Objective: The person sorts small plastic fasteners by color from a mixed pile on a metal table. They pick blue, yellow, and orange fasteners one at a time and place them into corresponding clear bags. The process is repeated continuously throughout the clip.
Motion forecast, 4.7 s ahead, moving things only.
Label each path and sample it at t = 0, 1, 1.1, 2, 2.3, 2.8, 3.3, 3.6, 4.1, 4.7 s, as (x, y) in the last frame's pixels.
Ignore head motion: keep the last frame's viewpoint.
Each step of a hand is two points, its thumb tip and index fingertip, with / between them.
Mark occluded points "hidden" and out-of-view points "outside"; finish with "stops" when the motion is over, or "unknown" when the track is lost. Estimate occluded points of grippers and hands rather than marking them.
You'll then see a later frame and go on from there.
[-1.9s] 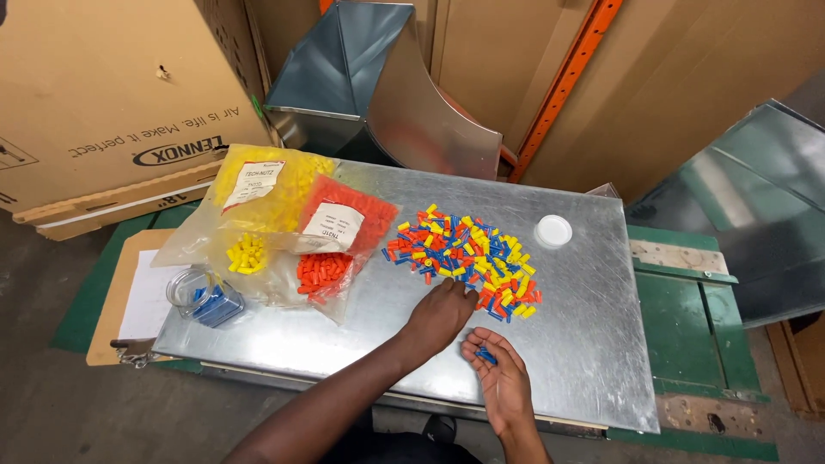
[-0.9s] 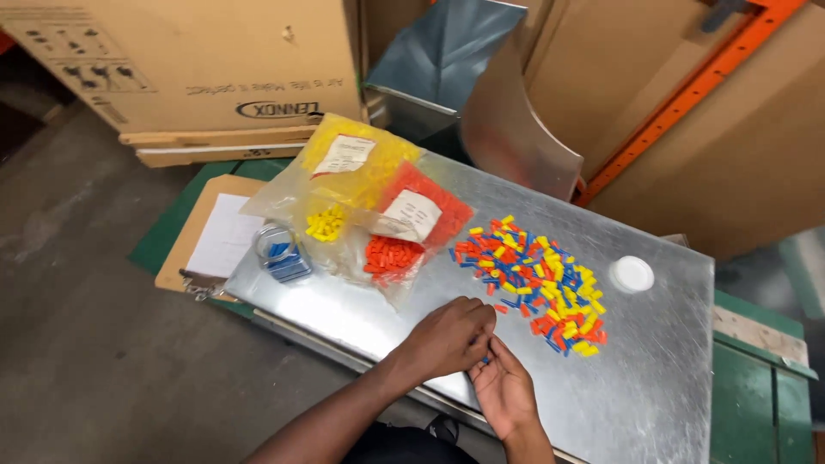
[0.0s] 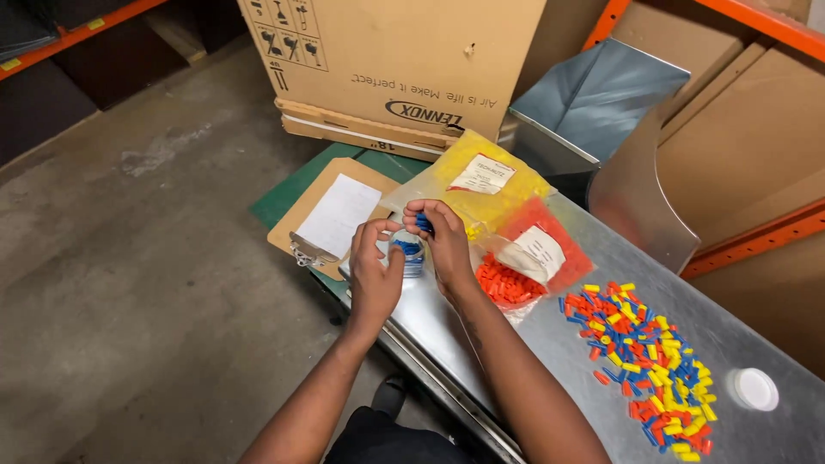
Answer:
bunch of orange plastic fasteners: hidden hidden hidden (610, 387) (628, 403) (634, 441) outside outside outside outside
left hand: (392, 248)/(395, 231) (446, 268)/(457, 263) (485, 286)/(497, 283) (586, 358)/(594, 354) (607, 397)/(616, 388) (602, 369)/(613, 358) outside/(671, 456) (650, 430)/(666, 426) (642, 427)/(668, 425) (637, 421)/(656, 419)
right hand: (428, 211)/(411, 206) (463, 293)/(462, 278) (484, 323)/(483, 307) (610, 396)/(616, 376) (633, 408)/(622, 386) (636, 455)/(624, 434) outside/(649, 455) outside outside outside/(635, 460)

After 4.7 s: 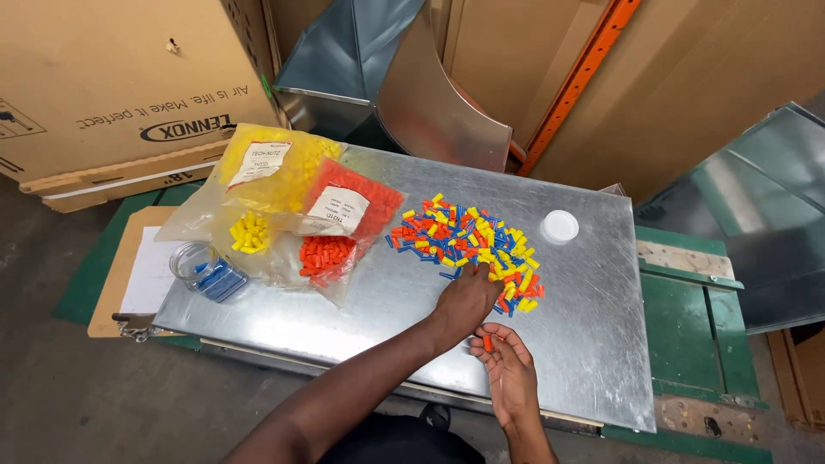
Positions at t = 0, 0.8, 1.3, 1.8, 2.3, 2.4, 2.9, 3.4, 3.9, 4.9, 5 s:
bunch of orange plastic fasteners: (487, 342) (443, 335) (341, 272) (328, 250) hidden hidden hidden hidden hidden hidden hidden
bunch of orange plastic fasteners: hidden hidden hidden hidden hidden hidden hidden (463, 286) (455, 297) stops
left hand: (484, 296)/(497, 286) (427, 330)/(437, 319) (314, 284)/(313, 262) (277, 261)/(281, 250) (249, 287)/(256, 278) (262, 292)/(267, 281) (392, 280)/(400, 261) (382, 245)/(397, 226) (391, 246)/(408, 221) (406, 244)/(416, 224) (406, 243)/(416, 225)
right hand: (493, 336)/(484, 328) (452, 314)/(447, 312) (346, 262)/(338, 252) (326, 250)/(330, 232) (330, 274)/(321, 258) (338, 280)/(326, 270) (441, 289)/(452, 271) (465, 294)/(463, 278) (452, 301)/(450, 289) (449, 303)/(441, 293) (449, 304)/(442, 295)

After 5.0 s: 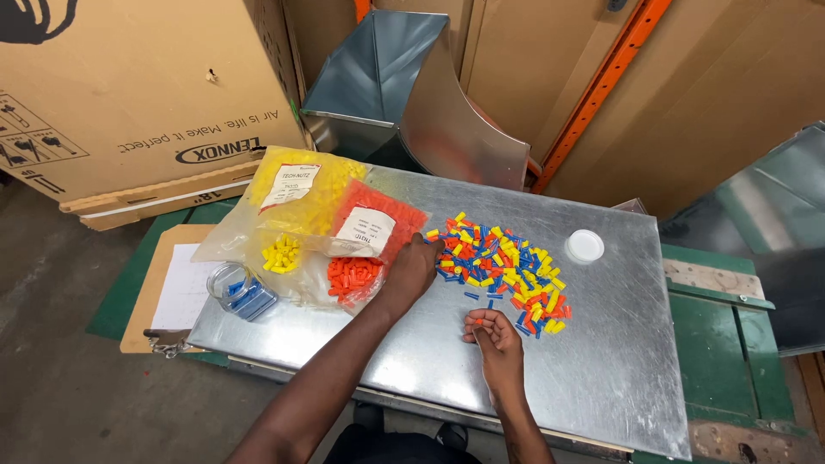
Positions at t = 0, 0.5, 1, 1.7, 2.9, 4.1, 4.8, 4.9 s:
bunch of orange plastic fasteners: (480, 322) (473, 324) (407, 319) (358, 282) hidden hidden hidden hidden
few blue plastic fasteners: hidden hidden hidden hidden hidden (424, 281) (224, 269) (215, 268)
blue plastic fastener: hidden hidden (397, 275) (397, 275) hidden (407, 292) (183, 275) (178, 279)
left hand: (431, 262)/(441, 244) (433, 278)/(439, 264) (402, 323)/(414, 308) (338, 296)/(343, 285) (426, 280)/(427, 267) (408, 297)/(413, 292) (208, 277)/(211, 269) (205, 278)/(208, 271)
right hand: (477, 325)/(469, 315) (470, 319)/(463, 309) (420, 307)/(413, 302) (377, 248)/(368, 253) (444, 288)/(440, 274) (434, 281)/(426, 273) (233, 265)/(225, 260) (224, 263)/(216, 259)

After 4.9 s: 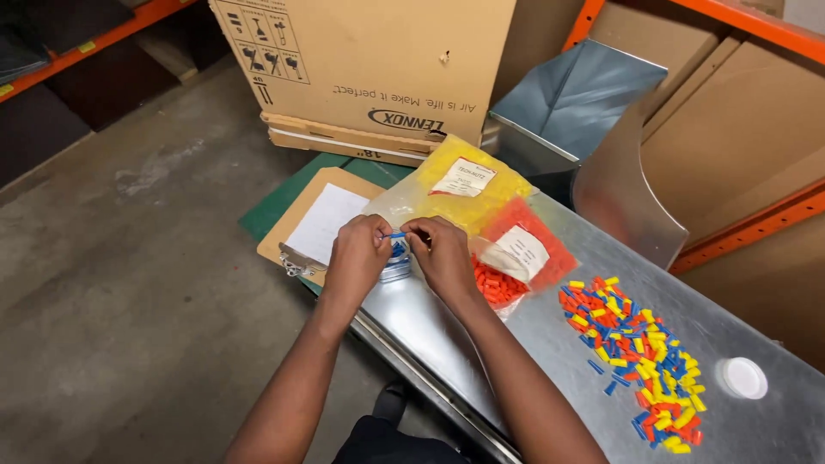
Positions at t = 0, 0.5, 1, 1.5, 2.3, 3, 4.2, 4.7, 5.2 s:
small bunch of blue plastic fasteners: hidden hidden (637, 427) (637, 427) (648, 429) (658, 426) (656, 429) (636, 442) (579, 385)
few blue plastic fasteners: hidden hidden hidden (623, 388) (620, 389) hidden hidden (620, 375) (551, 362)
left hand: (384, 239)/(389, 233) (381, 233)/(386, 225) (537, 311)/(549, 298) (615, 397)/(623, 376) (601, 386)/(625, 382) (580, 383)/(614, 373) (598, 389)/(612, 390) (587, 382)/(605, 387) (556, 364)/(565, 366)
right hand: (409, 234)/(404, 228) (408, 231)/(400, 224) (542, 341)/(538, 324) (646, 443)/(655, 425) (644, 442)/(648, 423) (662, 438)/(654, 415) (664, 431)/(662, 408) (640, 420)/(630, 410) (599, 379)/(600, 382)

